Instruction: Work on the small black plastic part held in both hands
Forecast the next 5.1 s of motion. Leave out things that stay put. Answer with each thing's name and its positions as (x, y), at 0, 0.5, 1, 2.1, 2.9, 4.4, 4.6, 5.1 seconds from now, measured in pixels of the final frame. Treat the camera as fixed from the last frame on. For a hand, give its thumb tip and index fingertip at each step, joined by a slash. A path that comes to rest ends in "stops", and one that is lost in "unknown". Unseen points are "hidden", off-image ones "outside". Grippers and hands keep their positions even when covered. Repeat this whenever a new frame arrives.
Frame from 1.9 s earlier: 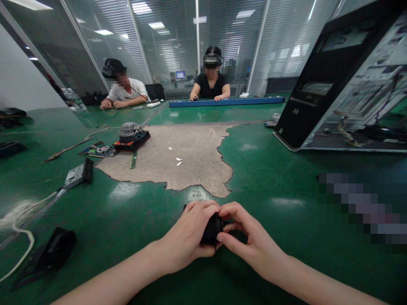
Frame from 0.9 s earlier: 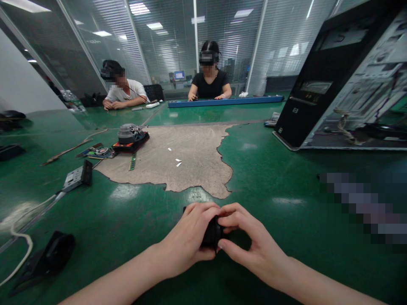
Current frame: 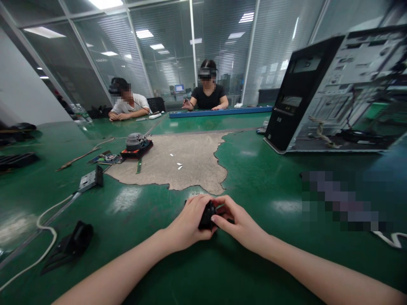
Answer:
small black plastic part: (207, 215) (202, 230) (194, 253) stops
left hand: (212, 227)/(218, 203) (210, 246)/(215, 217) (204, 272)/(207, 236) (203, 269)/(207, 239) stops
right hand: (214, 218)/(211, 206) (208, 238)/(210, 223) (200, 259)/(204, 242) (201, 273)/(205, 250) (201, 263)/(205, 243) (198, 278)/(202, 252) (200, 264)/(203, 247) (200, 268)/(203, 253)

